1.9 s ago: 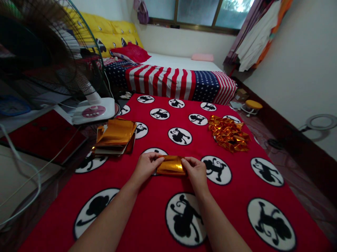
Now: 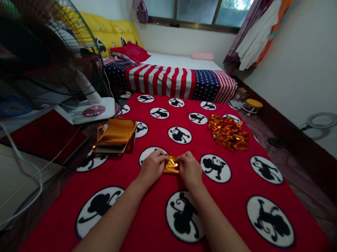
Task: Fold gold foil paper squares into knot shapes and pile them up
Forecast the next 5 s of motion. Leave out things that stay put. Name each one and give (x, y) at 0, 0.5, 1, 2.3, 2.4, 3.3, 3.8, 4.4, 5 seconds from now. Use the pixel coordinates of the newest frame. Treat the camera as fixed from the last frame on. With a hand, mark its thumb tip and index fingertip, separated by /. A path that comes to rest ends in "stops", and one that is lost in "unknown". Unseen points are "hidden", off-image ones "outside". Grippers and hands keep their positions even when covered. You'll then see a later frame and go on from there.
left hand: (164, 161)/(169, 161) (168, 168)/(170, 163) (165, 170)/(170, 162) (176, 174)/(168, 163) (172, 174)/(168, 163) (164, 171)/(169, 163) (164, 167)/(167, 164) (164, 167)/(168, 164) (188, 185)/(185, 159)
right hand: (181, 160)/(176, 162) (174, 166)/(176, 163) (171, 169)/(176, 162) (184, 172)/(177, 163) (185, 172)/(177, 163) (183, 172)/(179, 163) (141, 195)/(161, 159) (164, 187)/(176, 162) (174, 186)/(174, 162)

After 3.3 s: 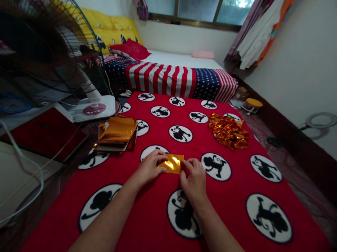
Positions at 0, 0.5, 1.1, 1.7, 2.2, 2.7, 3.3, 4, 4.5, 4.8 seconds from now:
left hand: (165, 169)/(170, 161) (165, 165)/(168, 162) (165, 165)/(169, 162) (189, 182)/(186, 157) (171, 166)/(170, 151) (171, 165)/(170, 150) (171, 165)/(170, 151) (170, 165)/(170, 151) (159, 163)/(165, 152) (162, 160)/(164, 152)
right hand: (184, 170)/(180, 161) (142, 192)/(163, 157) (165, 185)/(177, 160) (175, 184)/(175, 161) (168, 183)/(176, 160) (165, 183)/(176, 160) (167, 181)/(177, 160) (168, 179)/(178, 157) (166, 180)/(178, 157) (166, 180)/(178, 157)

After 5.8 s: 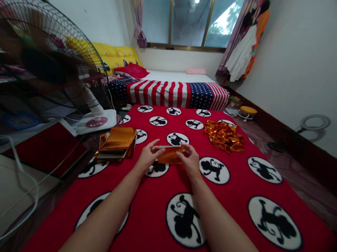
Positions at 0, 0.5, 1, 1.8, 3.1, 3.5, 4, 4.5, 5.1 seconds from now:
gold foil paper square with pale backing: (170, 155) (170, 156) (170, 155) (170, 157) (174, 153) (172, 144) (173, 145) (166, 142) (172, 148)
left hand: (166, 149)/(162, 141) (167, 149)/(165, 149) (162, 148)/(160, 148) (162, 148)/(160, 150) (172, 158)/(167, 167) (171, 151)/(167, 158) (171, 152)/(169, 156) (164, 148)/(162, 154) (170, 153)/(168, 157)
right hand: (177, 153)/(181, 146) (180, 148)/(178, 153) (180, 149)/(179, 152) (179, 150)/(178, 154) (186, 148)/(184, 149) (176, 152)/(176, 157) (177, 151)/(179, 157) (178, 151)/(178, 153) (175, 154)/(176, 160)

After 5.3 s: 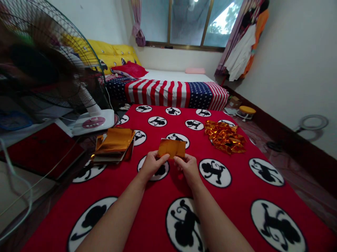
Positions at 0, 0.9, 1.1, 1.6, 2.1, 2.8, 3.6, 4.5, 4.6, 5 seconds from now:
gold foil paper square with pale backing: (172, 148) (173, 149) (178, 147) (173, 149) (175, 150) (169, 148) (173, 153) (174, 154) (173, 155) (165, 155)
left hand: (170, 156)/(168, 159) (165, 158)/(163, 161) (159, 153)/(159, 155) (167, 154)/(164, 162) (173, 157)/(170, 160) (167, 154)/(164, 158) (170, 158)/(171, 158) (162, 151)/(166, 148) (165, 152)/(167, 153) (164, 153)/(162, 151)
right hand: (174, 156)/(176, 162) (175, 156)/(179, 163) (181, 153)/(183, 161) (176, 156)/(178, 162) (170, 159)/(173, 164) (184, 152)/(185, 158) (184, 153)/(189, 147) (180, 162)/(178, 157) (178, 162)/(176, 158) (169, 165)/(170, 161)

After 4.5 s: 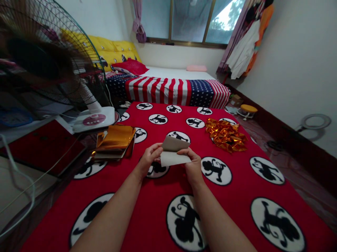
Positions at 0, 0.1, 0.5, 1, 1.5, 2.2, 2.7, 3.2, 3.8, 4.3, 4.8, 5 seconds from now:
gold foil paper square with pale backing: (174, 152) (174, 153) (166, 153) (165, 153) (166, 155) (177, 144) (171, 150) (169, 151) (172, 150) (168, 149) (169, 152) (169, 153)
left hand: (163, 148)/(167, 145) (166, 150)/(168, 150) (165, 150)/(163, 149) (166, 154)/(162, 150) (168, 156)/(165, 150) (163, 152)/(159, 135) (170, 159)/(169, 150) (170, 160)/(169, 161) (163, 157)/(168, 149) unknown
right hand: (181, 159)/(178, 154) (179, 160)/(177, 156) (169, 162)/(170, 159) (171, 159)/(170, 158) (167, 162)/(167, 160) (180, 151)/(178, 149) (174, 156)/(173, 153) (175, 155)/(173, 154) (176, 157)/(175, 155) (175, 157)/(175, 153) (179, 161)/(173, 158) (180, 164)/(172, 161)

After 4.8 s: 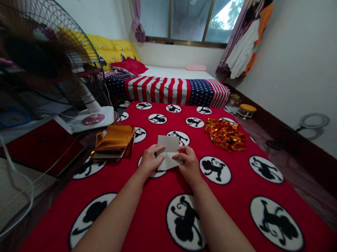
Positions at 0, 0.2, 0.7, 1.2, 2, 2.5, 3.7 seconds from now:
left hand: (165, 157)/(166, 147) (163, 154)/(164, 147) (166, 167)/(171, 157) (162, 158)/(164, 157) (159, 159)/(159, 157) stops
right hand: (179, 161)/(172, 158) (180, 163)/(171, 160) (180, 162)/(173, 159) (176, 157)/(175, 160) (179, 158)/(179, 160) stops

